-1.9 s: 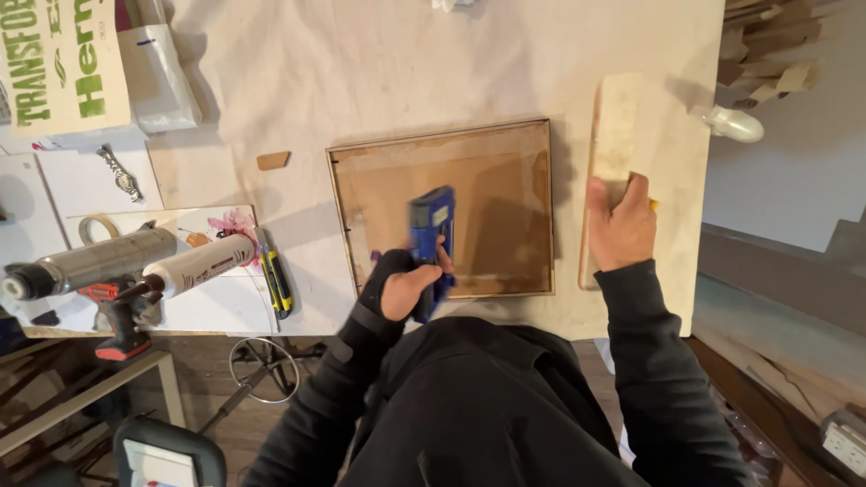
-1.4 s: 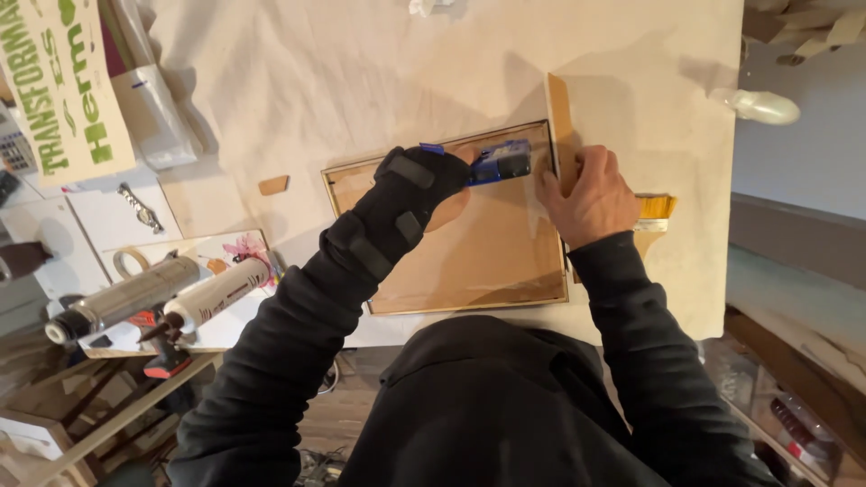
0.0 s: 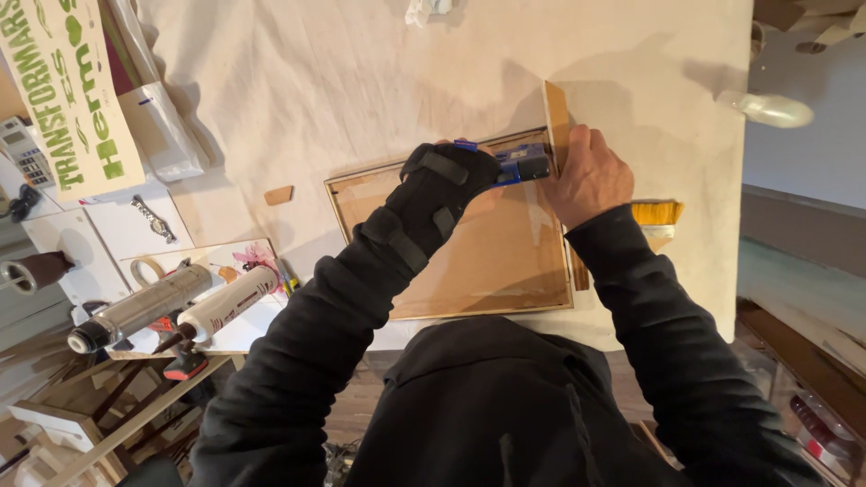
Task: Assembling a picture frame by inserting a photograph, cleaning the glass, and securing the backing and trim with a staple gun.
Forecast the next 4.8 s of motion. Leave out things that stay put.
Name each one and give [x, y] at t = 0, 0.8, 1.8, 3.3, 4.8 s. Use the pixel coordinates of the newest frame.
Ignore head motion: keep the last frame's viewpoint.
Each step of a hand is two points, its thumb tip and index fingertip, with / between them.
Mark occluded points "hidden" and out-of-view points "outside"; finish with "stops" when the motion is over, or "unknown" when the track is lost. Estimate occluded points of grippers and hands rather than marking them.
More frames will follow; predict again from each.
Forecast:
blue staple gun: [506, 164] [520, 247] [522, 251] [529, 305] [415, 302]
long wooden board: [563, 179] [569, 201] [570, 204] [568, 252] [390, 162]
left hand: [496, 190]/[485, 174] [510, 270]/[511, 255] [502, 272]/[511, 259] [516, 331]/[505, 310] [416, 350]/[424, 314]
right hand: [542, 166]/[575, 142] [560, 234]/[590, 223] [560, 234]/[588, 224] [562, 290]/[587, 281] [436, 169]/[433, 141]

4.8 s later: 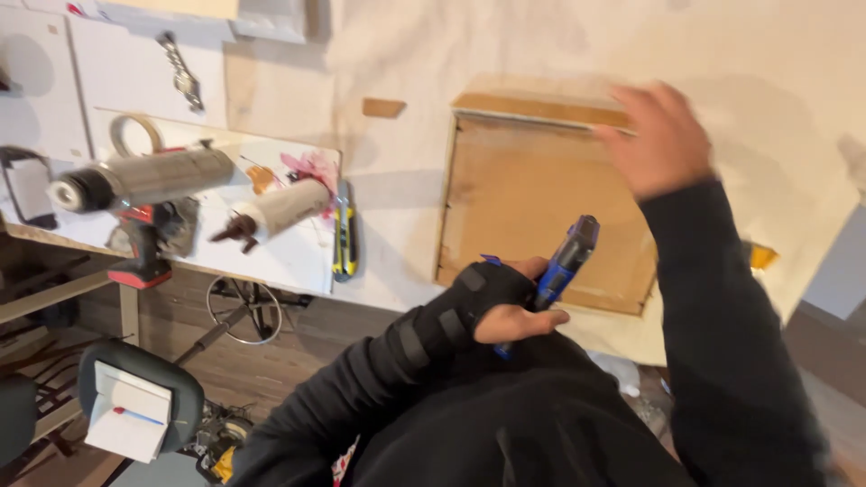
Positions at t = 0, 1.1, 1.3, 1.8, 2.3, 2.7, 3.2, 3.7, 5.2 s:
blue staple gun: [560, 271] [518, 208] [512, 202] [494, 186] [487, 177] [488, 177] [502, 187] [658, 238] [702, 197]
long wooden board: [548, 111] [567, 111] [564, 109] [558, 102] [552, 101] [551, 100] [555, 102] [575, 111] [629, 118]
left hand: [562, 321]/[554, 285] [463, 129]/[476, 96] [461, 128]/[476, 92] [466, 116]/[486, 81] [472, 119]/[489, 88] [472, 120]/[488, 87] [474, 118]/[484, 89] [499, 119]/[515, 80] [682, 135]/[682, 128]
right hand: [603, 139]/[614, 108] [508, 217]/[515, 214] [500, 213]/[510, 206] [470, 202]/[490, 187] [466, 194]/[483, 178] [467, 195]/[483, 180] [486, 202]/[499, 190] [647, 247]/[650, 238] [687, 213]/[688, 213]

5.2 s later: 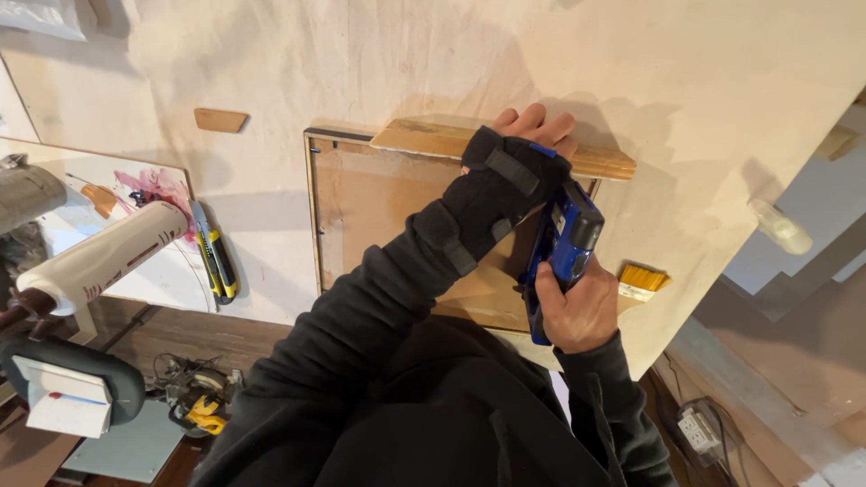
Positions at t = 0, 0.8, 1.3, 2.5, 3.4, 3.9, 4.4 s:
blue staple gun: [564, 248] [445, 242] [443, 239] [491, 318] [523, 364] [432, 323] [361, 291]
long wooden board: [501, 146] [470, 152] [473, 151] [444, 113] [404, 337] [405, 340] [396, 334]
left hand: [555, 168]/[555, 161] [435, 147]/[445, 138] [441, 151]/[443, 142] [376, 124]/[393, 110] [421, 348]/[401, 323] [352, 324]/[345, 312] [362, 319]/[336, 305]
right hand: [546, 268]/[552, 261] [427, 262]/[442, 242] [425, 255]/[438, 239] [487, 329]/[478, 318] [522, 376]/[515, 354] [437, 348]/[452, 326] [367, 299]/[365, 293]

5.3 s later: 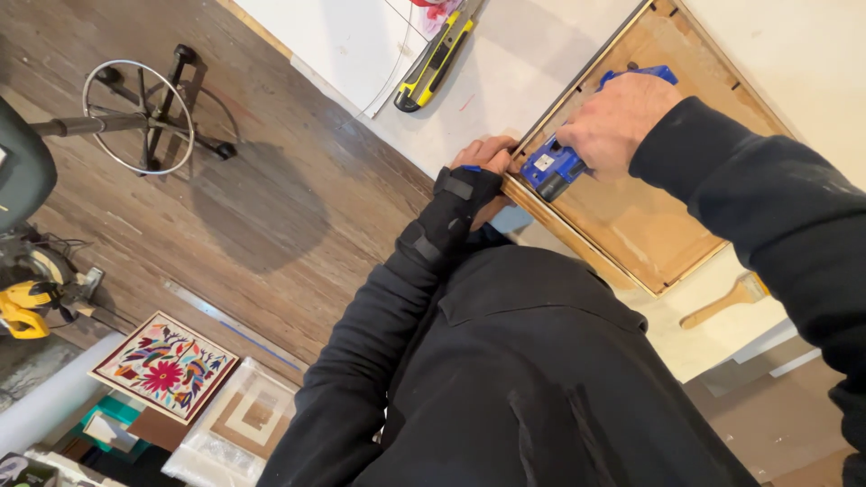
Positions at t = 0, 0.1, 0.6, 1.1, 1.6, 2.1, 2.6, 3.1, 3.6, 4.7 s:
blue staple gun: [579, 146] [581, 148] [577, 150] [578, 147] [676, 148] [704, 212] [658, 208] [653, 210] [650, 211] [727, 272]
long wooden board: [558, 227] [559, 228] [552, 231] [555, 229] [560, 238] [569, 236] [568, 231] [565, 229] [565, 229] [614, 273]
left hand: [512, 202]/[511, 170] [512, 202]/[512, 170] [511, 199]/[510, 171] [511, 199]/[508, 172] [502, 193]/[517, 180] [558, 232]/[576, 214] [579, 237]/[591, 223] [575, 233]/[579, 226] [575, 233]/[580, 224] [635, 296]/[638, 288]
right hand: [598, 160]/[589, 143] [597, 162]/[589, 145] [591, 166]/[588, 148] [590, 157]/[592, 149] [698, 172]/[699, 149] [725, 220]/[710, 206] [666, 213]/[667, 209] [667, 226]/[664, 212] [667, 220]/[670, 213] [738, 281]/[717, 265]

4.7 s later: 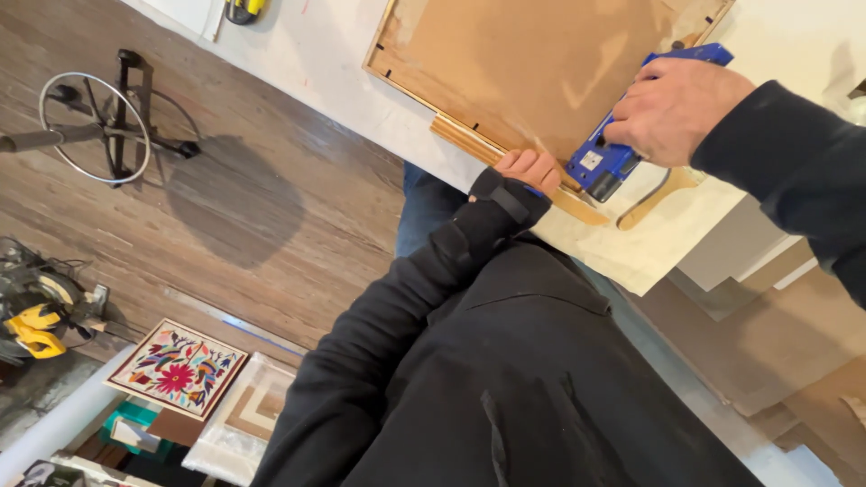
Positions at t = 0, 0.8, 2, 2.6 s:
blue staple gun: [625, 135] [621, 130] [857, 39] outside
long wooden board: [518, 170] [516, 163] [505, 157] [526, 70]
left hand: [544, 189]/[546, 181] [554, 182]/[555, 179] [544, 184]/[565, 171] [557, 73]/[605, 16]
right hand: [635, 141]/[616, 132] [641, 139]/[627, 130] [832, 48]/[844, 49] [779, 18]/outside

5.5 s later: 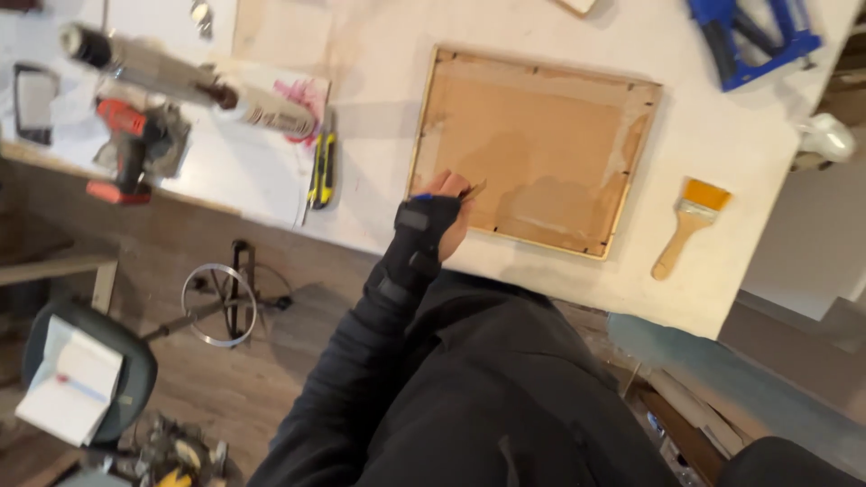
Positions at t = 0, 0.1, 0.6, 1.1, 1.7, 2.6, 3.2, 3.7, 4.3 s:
small brown wood piece: [471, 192] [486, 186] [490, 135] [545, 54] [614, 57] [608, 60] [623, 75] [623, 81] [604, 145]
left hand: [471, 197]/[464, 188] [479, 199]/[475, 190] [503, 205]/[506, 203] [399, 160]/[383, 172] [395, 161]/[379, 175] [392, 155]/[380, 165] stops
right hand: [781, 283]/[752, 223] [744, 262]/[721, 209] [507, 187]/[506, 175] [556, 89]/[565, 93] [621, 94]/[633, 96] [621, 94]/[635, 92] [632, 107]/[645, 112] [633, 112]/[652, 115] [612, 175]/[622, 184]

